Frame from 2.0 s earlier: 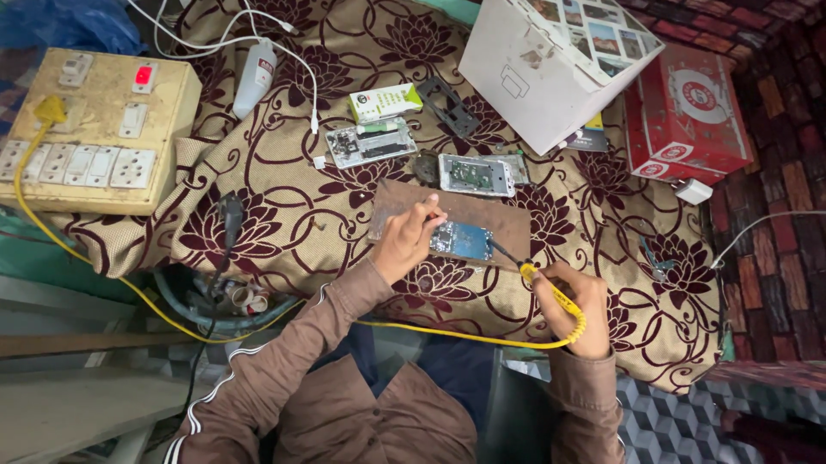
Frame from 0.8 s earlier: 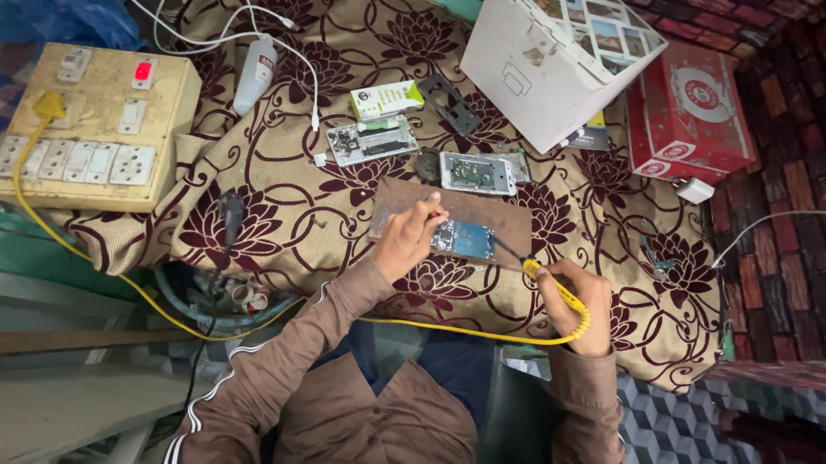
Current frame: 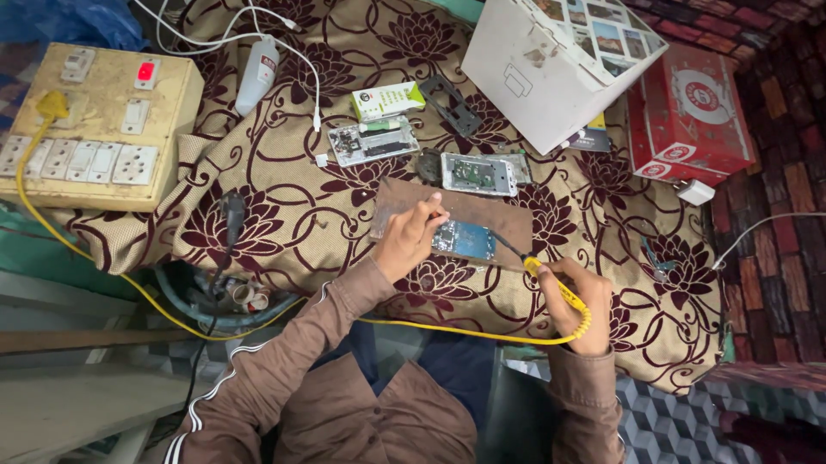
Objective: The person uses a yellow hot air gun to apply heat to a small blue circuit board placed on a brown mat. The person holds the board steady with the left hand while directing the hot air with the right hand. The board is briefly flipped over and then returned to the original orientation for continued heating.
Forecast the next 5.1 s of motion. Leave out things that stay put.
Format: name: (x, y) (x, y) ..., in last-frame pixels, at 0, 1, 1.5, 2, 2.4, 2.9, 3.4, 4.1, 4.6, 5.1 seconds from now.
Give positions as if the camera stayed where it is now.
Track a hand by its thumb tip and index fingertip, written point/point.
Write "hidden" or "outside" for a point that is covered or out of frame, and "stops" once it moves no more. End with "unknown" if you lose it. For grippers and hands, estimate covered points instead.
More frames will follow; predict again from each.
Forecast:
yellow soldering iron: (533, 266) (498, 273) (499, 270) (492, 277) stops
right hand: (543, 268)/(544, 272) (509, 280)/(509, 280) (511, 272)/(506, 283) (496, 283)/(499, 289) (493, 277)/(496, 285) (494, 276)/(496, 284) (494, 281)/(498, 288) (500, 289)/(502, 287) (506, 274)/(505, 288) (503, 275)/(504, 287)

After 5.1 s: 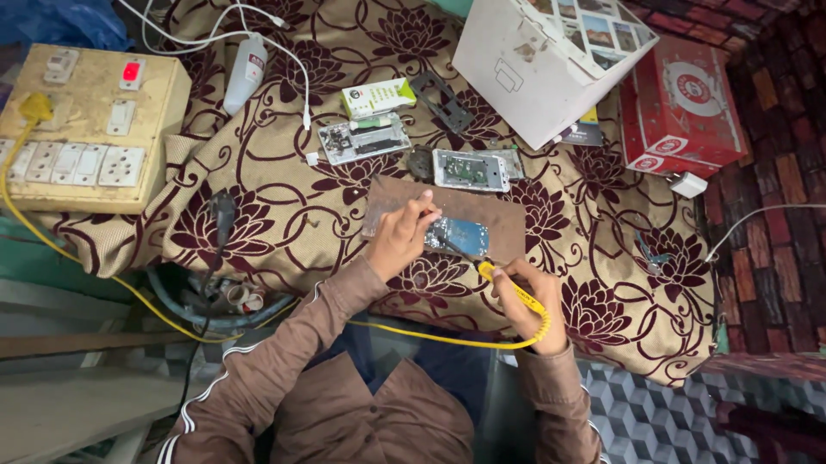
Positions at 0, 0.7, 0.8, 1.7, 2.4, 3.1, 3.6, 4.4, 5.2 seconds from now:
right hand: (497, 272)/(498, 284) (493, 281)/(497, 292) (494, 281)/(498, 293) (498, 273)/(500, 290) (487, 280)/(490, 290) (486, 284)/(488, 283) (505, 281)/(506, 280) (481, 292)/(485, 283) (477, 292)/(483, 280)

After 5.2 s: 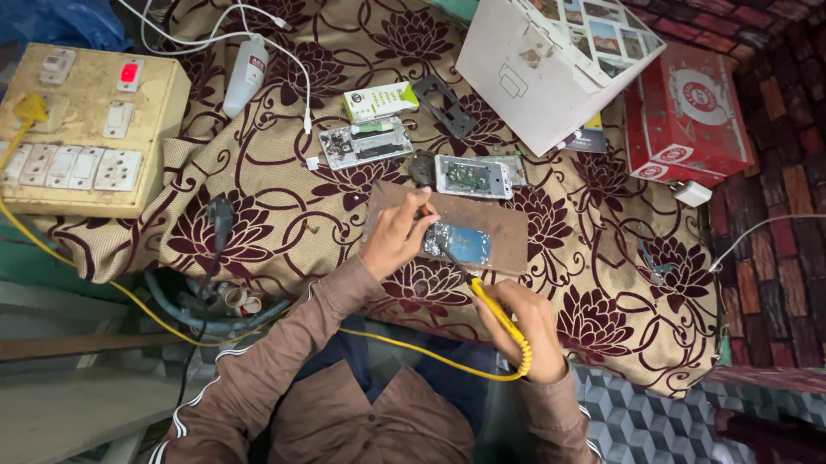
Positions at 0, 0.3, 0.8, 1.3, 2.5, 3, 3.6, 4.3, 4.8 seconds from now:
left hand: (434, 216)/(430, 190) (434, 217)/(430, 189) (432, 216)/(430, 190) (432, 216)/(427, 183) (430, 218)/(413, 196) (431, 218)/(430, 186) (430, 218)/(430, 189) (431, 218)/(431, 192) (424, 211)/(421, 185)
right hand: (477, 301)/(484, 289) (484, 293)/(493, 303) (475, 300)/(480, 294) (478, 297)/(483, 295) (493, 281)/(495, 291) (478, 297)/(483, 291) (480, 297)/(486, 289) (486, 298)/(490, 290) (487, 299)/(489, 294)

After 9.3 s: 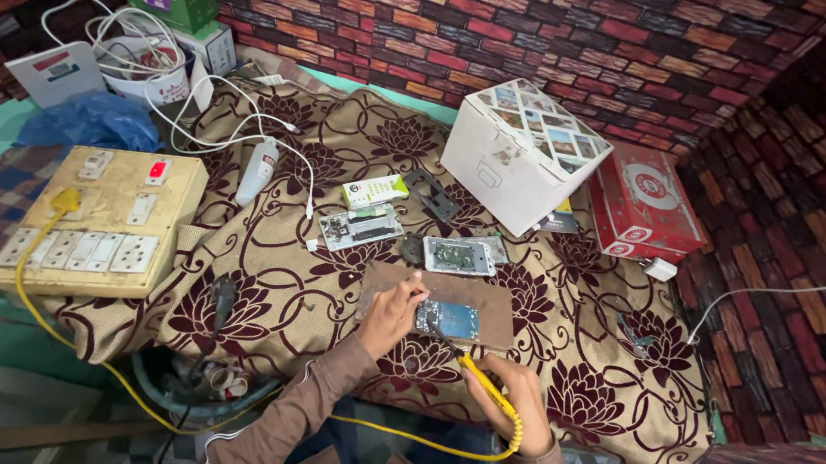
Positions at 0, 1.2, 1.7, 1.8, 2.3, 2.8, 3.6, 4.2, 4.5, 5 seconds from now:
yellow soldering iron: (466, 361) (466, 364) (467, 364) (469, 363) (468, 363) (468, 362) (467, 358) (480, 346) stops
right hand: (467, 375)/(478, 360) (465, 377)/(476, 364) (467, 377)/(475, 371) (470, 372)/(479, 375) (468, 373)/(479, 374) (470, 377)/(479, 371) (472, 367)/(477, 372) (481, 364)/(487, 350) (479, 369)/(485, 350) (488, 354)/(486, 346)

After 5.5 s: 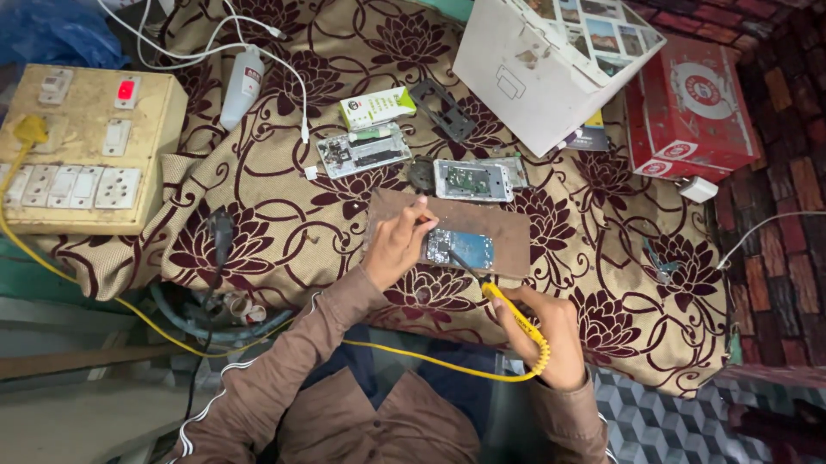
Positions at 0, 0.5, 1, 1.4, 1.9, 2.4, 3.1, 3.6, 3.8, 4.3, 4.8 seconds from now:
yellow soldering iron: (490, 290) (498, 283) (498, 284) (503, 280) (508, 276) (503, 277) (507, 283) (500, 285) (498, 285) (499, 287) (505, 280)
right hand: (498, 301)/(497, 295) (510, 288)/(511, 300) (509, 294)/(505, 299) (516, 284)/(510, 293) (524, 278)/(517, 291) (514, 287)/(509, 293) (520, 294)/(517, 293) (509, 297)/(508, 292) (507, 297)/(507, 292) (504, 303)/(507, 292) (512, 296)/(521, 283)

